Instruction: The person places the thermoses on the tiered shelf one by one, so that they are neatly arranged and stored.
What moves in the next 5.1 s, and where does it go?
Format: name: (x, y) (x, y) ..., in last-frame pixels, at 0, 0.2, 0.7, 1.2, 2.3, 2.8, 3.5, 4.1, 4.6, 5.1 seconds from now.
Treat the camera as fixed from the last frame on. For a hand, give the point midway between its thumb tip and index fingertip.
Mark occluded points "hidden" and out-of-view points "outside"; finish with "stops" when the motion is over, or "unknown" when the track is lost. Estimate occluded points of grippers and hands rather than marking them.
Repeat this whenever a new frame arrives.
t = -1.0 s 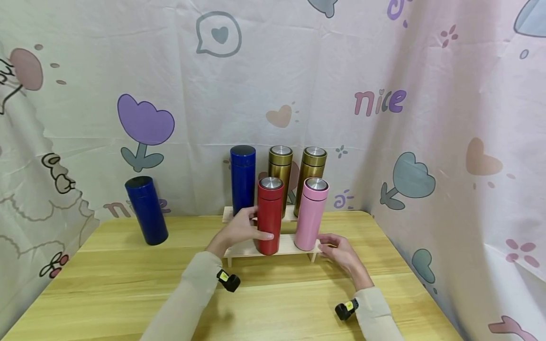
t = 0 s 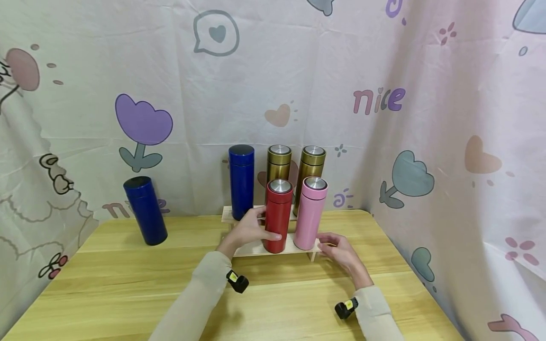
left hand: (274, 225) (274, 224) (272, 224) (273, 223) (271, 222) (259, 226) (228, 230) (202, 229) (183, 231) (162, 234)

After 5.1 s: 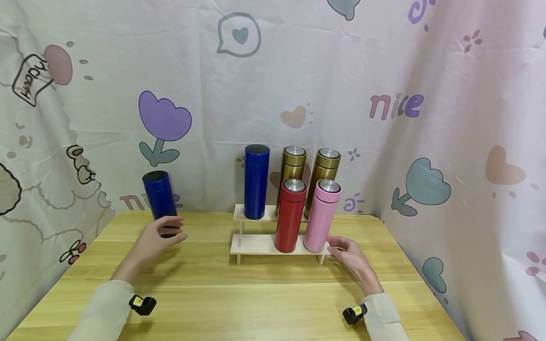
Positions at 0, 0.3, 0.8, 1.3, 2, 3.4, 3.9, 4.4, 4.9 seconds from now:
dark blue thermos: (161, 204) (161, 204) (161, 204) (161, 204) (162, 204) (163, 205) (168, 209) (173, 211) (182, 214)
left hand: (177, 228) (169, 230) (154, 234) (148, 227) (152, 221) (156, 219) (163, 222) (169, 226) (175, 229)

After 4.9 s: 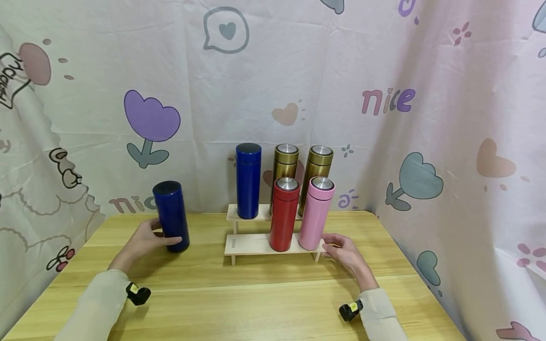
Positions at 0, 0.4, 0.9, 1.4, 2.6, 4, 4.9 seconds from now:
dark blue thermos: (172, 217) (179, 217) (187, 217) (194, 217) (210, 211) (240, 214) (247, 214)
left hand: (167, 231) (174, 232) (183, 232) (189, 232) (207, 230) (237, 231) (242, 231)

